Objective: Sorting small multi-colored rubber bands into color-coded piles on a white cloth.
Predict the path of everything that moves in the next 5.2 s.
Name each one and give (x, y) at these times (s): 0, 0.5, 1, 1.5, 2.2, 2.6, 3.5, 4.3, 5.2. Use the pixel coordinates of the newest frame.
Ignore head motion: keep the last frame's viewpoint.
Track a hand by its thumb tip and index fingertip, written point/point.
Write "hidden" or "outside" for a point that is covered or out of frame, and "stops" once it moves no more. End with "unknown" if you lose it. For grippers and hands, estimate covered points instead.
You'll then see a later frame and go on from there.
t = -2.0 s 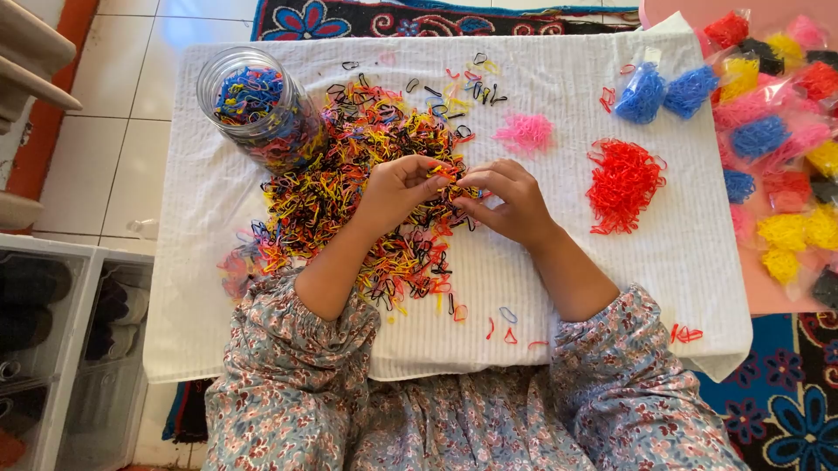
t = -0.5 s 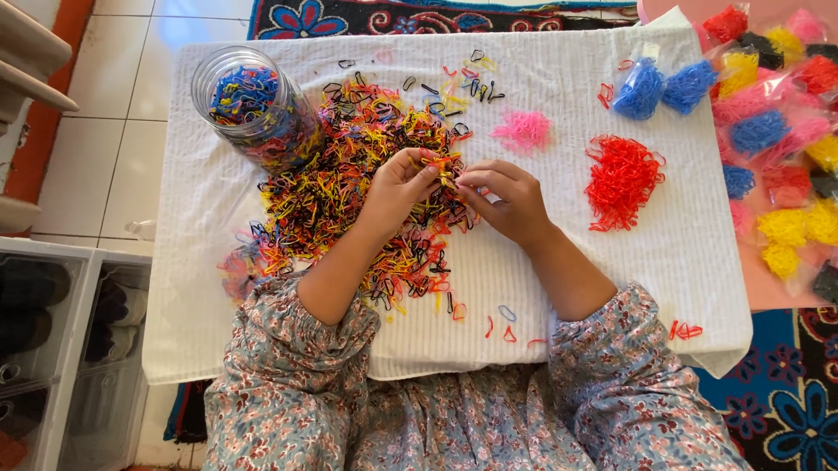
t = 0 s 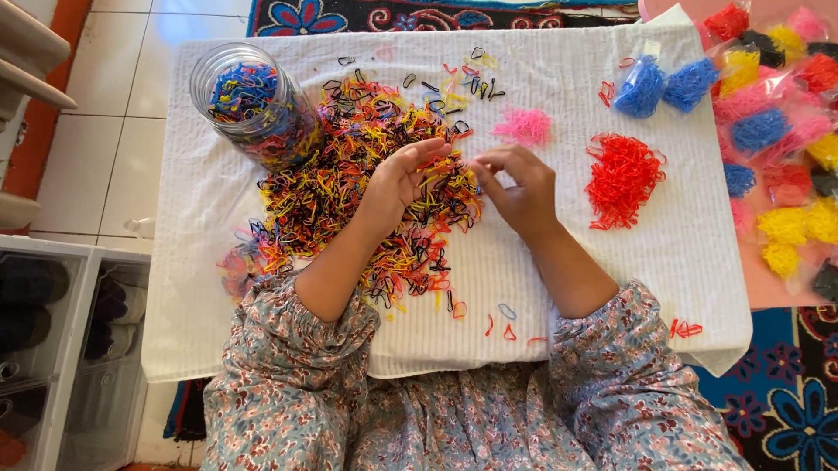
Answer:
small pink rubber band: (471, 165) (540, 121) hidden hidden hidden hidden hidden hidden hidden
small pink rubber band: hidden hidden hidden (454, 180) (460, 179) (530, 130) hidden hidden hidden
left hand: (415, 153)/(442, 138) (409, 163)/(418, 120) (429, 171)/(429, 123) (452, 202)/(446, 148) (453, 184)/(454, 167) (432, 162)/(439, 154) (422, 160)/(427, 141) (436, 192)/(453, 176) (436, 196)/(448, 175)
right hand: (472, 164)/(476, 159) (544, 128)/(543, 115) (510, 139)/(514, 115) (456, 183)/(454, 179) (461, 182)/(461, 177) (532, 136)/(534, 131) (457, 187)/(454, 181) (464, 173)/(458, 157) (455, 180)/(452, 172)

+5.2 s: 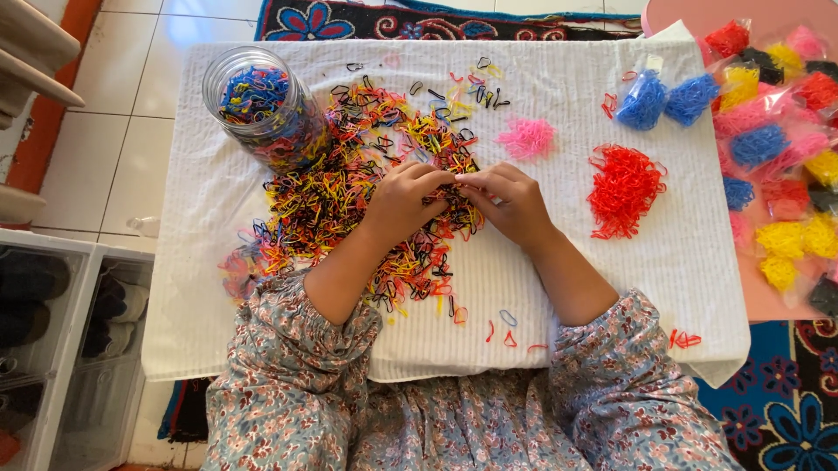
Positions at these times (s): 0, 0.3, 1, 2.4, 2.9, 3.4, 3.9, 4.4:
small pink rubber band: (457, 181) (461, 182) (505, 148) hidden hidden hidden hidden hidden
small pink rubber band: hidden hidden hidden hidden hidden hidden (457, 184) (516, 141)
left hand: (440, 201)/(453, 180) (442, 198)/(454, 174) (449, 189)/(453, 175) (415, 153)/(390, 103) (416, 151)/(421, 141) (435, 178)/(437, 165) (452, 194)/(453, 184) (442, 179)/(456, 142)
right hand: (460, 186)/(457, 177) (468, 184)/(466, 181) (505, 150)/(507, 146) (488, 167)/(478, 162) (483, 172)/(475, 168) (468, 182)/(463, 169) (462, 186)/(462, 181) (512, 145)/(519, 139)

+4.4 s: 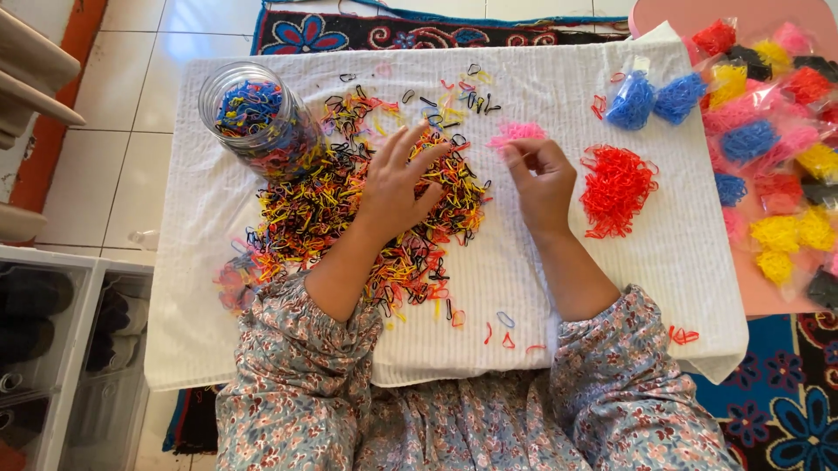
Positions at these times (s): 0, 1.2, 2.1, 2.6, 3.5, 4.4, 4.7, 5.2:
small pink rubber band: hidden hidden hidden (463, 175) (540, 133) hidden hidden hidden
left hand: (434, 184)/(446, 148) (434, 199)/(442, 190) (438, 190)/(433, 170) (445, 198)/(451, 180) (420, 184)/(433, 157) (414, 181)/(419, 163) (412, 181)/(415, 166) (412, 178)/(420, 157)
right hand: (502, 149)/(509, 143) (468, 181)/(462, 168) (463, 189)/(462, 182) (468, 178)/(462, 165) (537, 137)/(538, 137) (546, 152)/(544, 144) (538, 155)/(539, 151) (540, 149)/(540, 147)

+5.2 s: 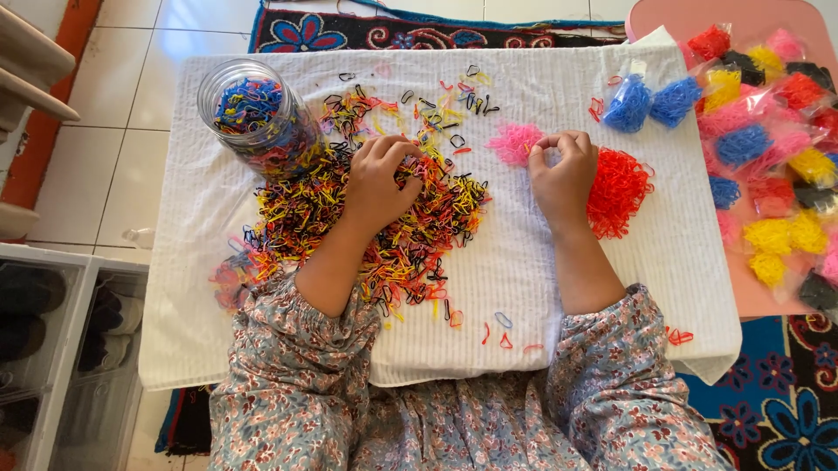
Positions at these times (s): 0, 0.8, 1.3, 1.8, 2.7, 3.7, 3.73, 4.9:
left hand: (411, 177)/(419, 157) (418, 162)/(422, 162) (410, 156)/(416, 151) (426, 164)/(430, 160) (453, 195)/(449, 186) (431, 175)/(428, 164) (429, 173)/(426, 163) (429, 177)/(440, 162)
right hand: (538, 150)/(539, 148) (538, 153)/(539, 150) (470, 184)/(463, 178) (457, 193)/(450, 182) (460, 191)/(457, 188) (454, 210)/(453, 191) (455, 209)/(453, 195) (463, 187)/(462, 182)

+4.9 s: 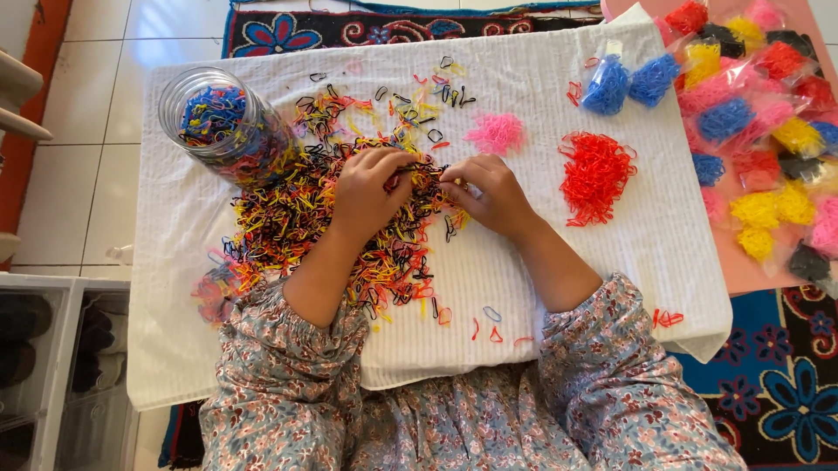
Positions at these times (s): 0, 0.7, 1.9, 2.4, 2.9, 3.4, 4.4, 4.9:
small pink rubber band: hidden hidden hidden hidden hidden (433, 189) (436, 181) (482, 138)
left hand: (407, 175)/(416, 160) (433, 200)/(434, 178) (435, 201)/(434, 176) (405, 168)/(406, 161) (403, 169)/(411, 156) (424, 192)/(427, 183) stops
right hand: (441, 184)/(440, 178) (445, 178)/(445, 174) (442, 189)/(441, 183) (433, 208)/(435, 197) (441, 187)/(439, 184) (440, 189)/(436, 186) (442, 183)/(439, 177) (480, 142)/(483, 138)

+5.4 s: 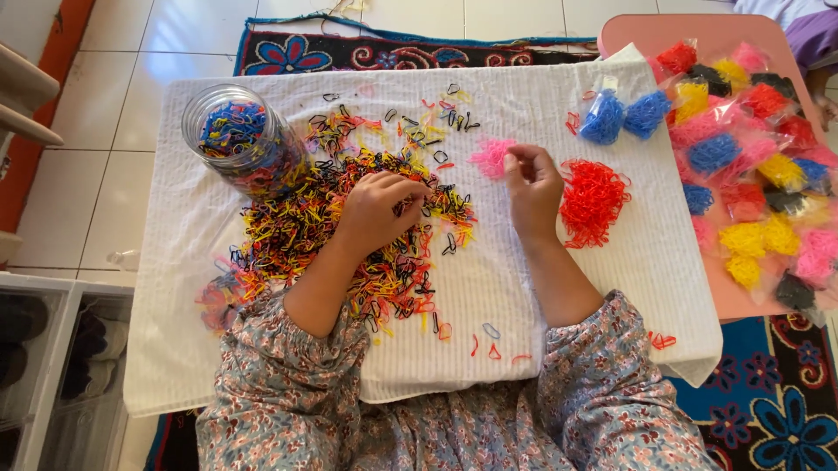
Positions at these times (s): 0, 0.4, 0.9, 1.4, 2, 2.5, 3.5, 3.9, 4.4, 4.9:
small pink rubber band: hidden hidden (438, 217) (439, 216) (497, 160) hidden hidden hidden hidden hidden
left hand: (422, 201)/(428, 194) (424, 239)/(427, 224) (422, 225)/(420, 218) (421, 223)/(418, 218) (418, 201)/(426, 193) (424, 199)/(427, 184) (430, 193)/(428, 190) (427, 192)/(427, 189) (432, 193)/(427, 191) (438, 205)/(435, 193)
right hand: (507, 158)/(508, 150) (444, 229)/(445, 218) (450, 221)/(446, 213) (446, 216)/(444, 212) (498, 165)/(496, 157) (454, 211)/(443, 209) (448, 196)/(446, 191) (450, 194)/(448, 188) (445, 205)/(442, 189) (450, 198)/(450, 190)

